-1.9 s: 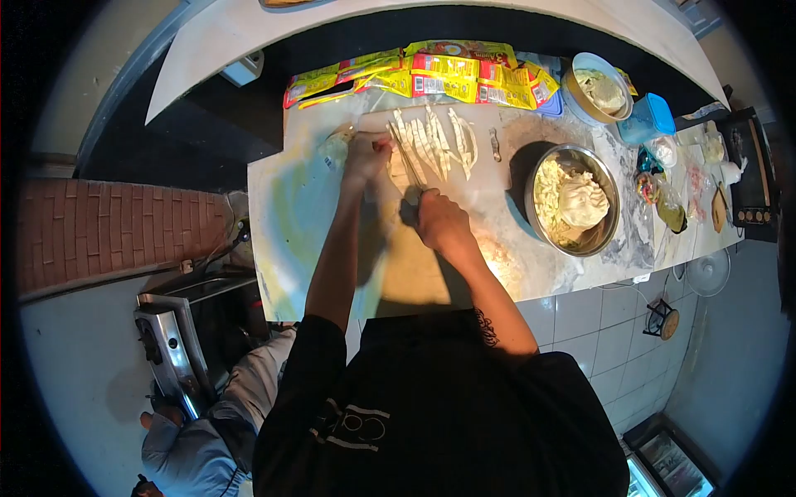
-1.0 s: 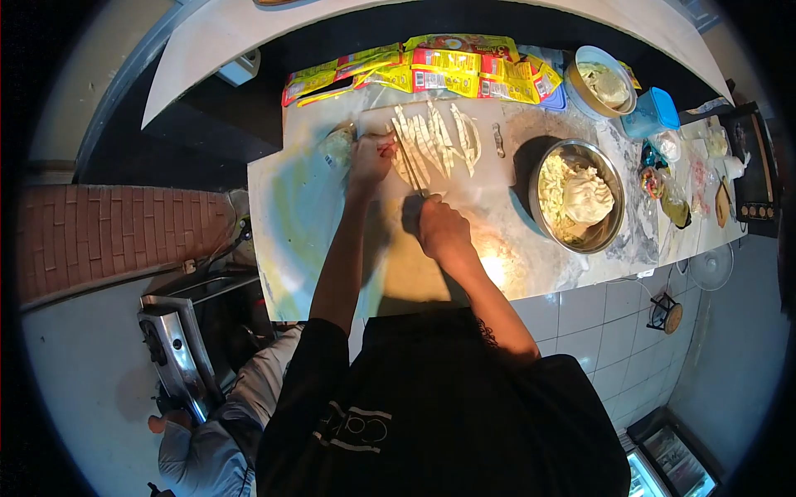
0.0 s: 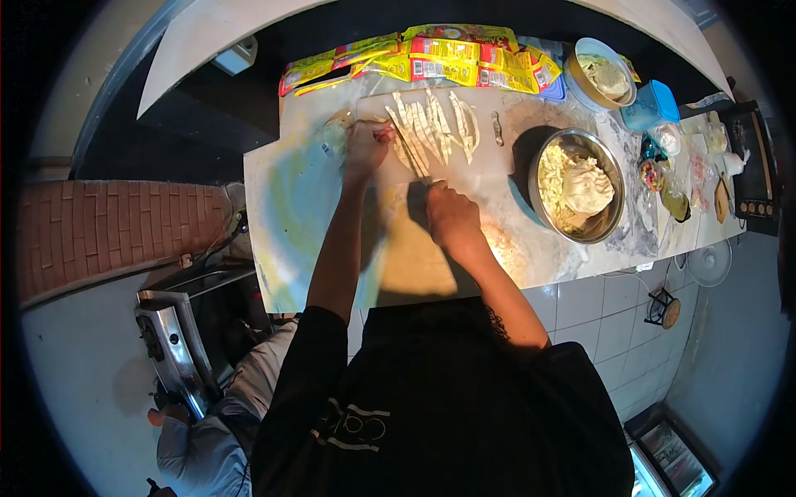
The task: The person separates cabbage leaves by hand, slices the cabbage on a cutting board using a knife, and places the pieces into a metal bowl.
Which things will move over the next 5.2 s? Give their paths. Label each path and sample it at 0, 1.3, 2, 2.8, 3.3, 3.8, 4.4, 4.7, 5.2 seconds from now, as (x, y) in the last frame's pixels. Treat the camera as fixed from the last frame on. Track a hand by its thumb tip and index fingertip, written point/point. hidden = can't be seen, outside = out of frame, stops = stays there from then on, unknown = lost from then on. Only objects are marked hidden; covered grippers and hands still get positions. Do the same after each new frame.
kitchen knife: (412, 153) (416, 156) (418, 162) (418, 163) (421, 173) stops
left hand: (393, 129)/(391, 123) (392, 128)/(389, 121) (395, 134)/(398, 112) (392, 142)/(399, 120) (389, 142)/(397, 120) (388, 142)/(397, 120) (385, 137)/(388, 118) (397, 151)/(400, 128) (401, 159)/(406, 130)
right hand: (437, 215)/(444, 197) (448, 221)/(454, 204) (446, 221)/(452, 205) (445, 227)/(451, 209) (445, 236)/(451, 221) (439, 243)/(448, 226) (455, 233)/(460, 218) (451, 234)/(456, 217) (447, 231)/(452, 211)

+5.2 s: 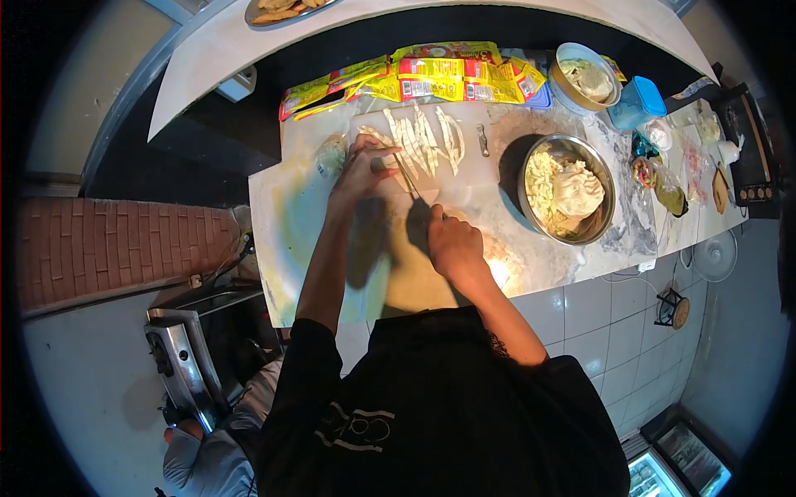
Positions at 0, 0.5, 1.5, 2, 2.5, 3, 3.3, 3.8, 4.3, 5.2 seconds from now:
kitchen knife: (413, 189) (414, 191) (431, 207) (419, 199) (420, 197) (420, 192) (418, 191) (418, 189) (424, 192) (402, 173)
left hand: (395, 175)/(398, 148) (391, 174)/(395, 146) (392, 167)/(392, 149) (388, 164)/(390, 149) (388, 162)/(386, 154) (387, 162)/(386, 157) (383, 162)/(385, 159) (382, 163)/(384, 157) (384, 163)/(378, 158) (379, 163)/(371, 150)
right hand: (439, 241)/(443, 222) (442, 241)/(448, 228) (452, 255)/(467, 252) (441, 246)/(452, 238) (451, 248)/(456, 229) (456, 242)/(460, 228) (456, 239)/(459, 224) (445, 227)/(452, 221) (445, 224)/(457, 221) (422, 201)/(435, 198)

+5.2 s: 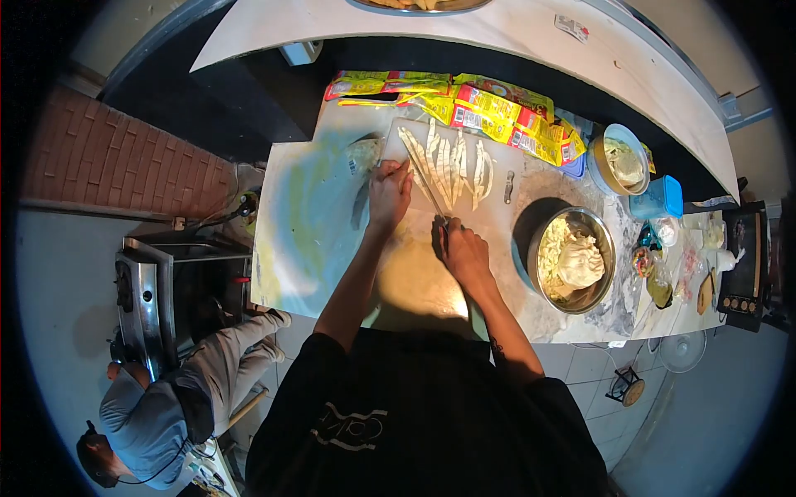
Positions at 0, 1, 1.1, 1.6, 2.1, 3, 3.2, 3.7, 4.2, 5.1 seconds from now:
kitchen knife: (430, 196) (437, 195) (438, 193) (437, 192) (440, 191) (433, 213) (432, 205) (458, 219) (477, 198) (483, 205)
bunch of sliced cabbage strips: (446, 166) (446, 166) (446, 166) (446, 166) (446, 166) (446, 166) (446, 166) (446, 166) (446, 166) (456, 153)
left hand: (410, 178)/(407, 162) (412, 179)/(411, 163) (412, 179)/(412, 164) (410, 176)/(411, 165) (411, 180)/(413, 166) (412, 177)/(411, 164) (412, 178)/(412, 162) (410, 177)/(409, 163) (417, 167)/(410, 152) (477, 167)/(450, 133)
right hand: (441, 230)/(453, 230) (444, 231)/(453, 231) (445, 227)/(454, 229) (457, 232)/(460, 228) (449, 230)/(452, 223) (448, 254)/(454, 251) (443, 243)/(450, 239) (463, 259)/(476, 264) (477, 244)/(487, 248) (472, 243)/(476, 243)

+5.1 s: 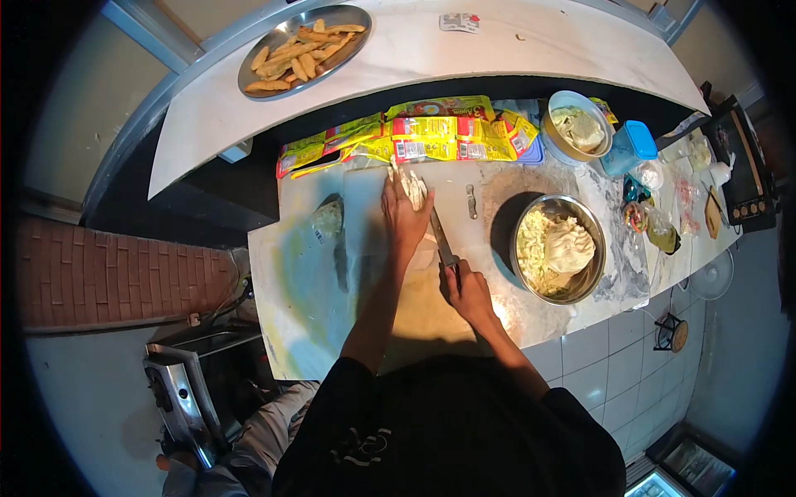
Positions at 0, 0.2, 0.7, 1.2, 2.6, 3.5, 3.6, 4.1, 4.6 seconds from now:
kitchen knife: (440, 236) (458, 232) (456, 204) (441, 180) (459, 204) stops
bunch of sliced cabbage strips: (410, 188) (411, 189) (414, 183) (377, 169) (534, 251) stops
metal bowl of cabbage: (558, 248) (558, 248) (558, 248) (558, 248) (554, 246) (555, 246) (554, 246) (550, 245) (543, 243)
few small cabbage strips: hidden hidden hidden (399, 221) (399, 221) (416, 215) (417, 217) (444, 210) (529, 250)
left hand: (432, 194)/(396, 172) (428, 198)/(397, 175) (423, 195)/(407, 181) (388, 169)/(389, 168) (530, 237)/(532, 220) (428, 225)/(429, 217) (428, 227)/(430, 220) (477, 212)/(474, 204) (560, 265)/(563, 252)
right hand: (449, 271)/(455, 268) (466, 272)/(472, 274) (462, 235)/(471, 236) (455, 215)/(461, 208) (584, 276)/(583, 275) (589, 275)/(586, 276) (595, 276)/(591, 276) (603, 275)/(599, 274) (578, 281)/(572, 276)

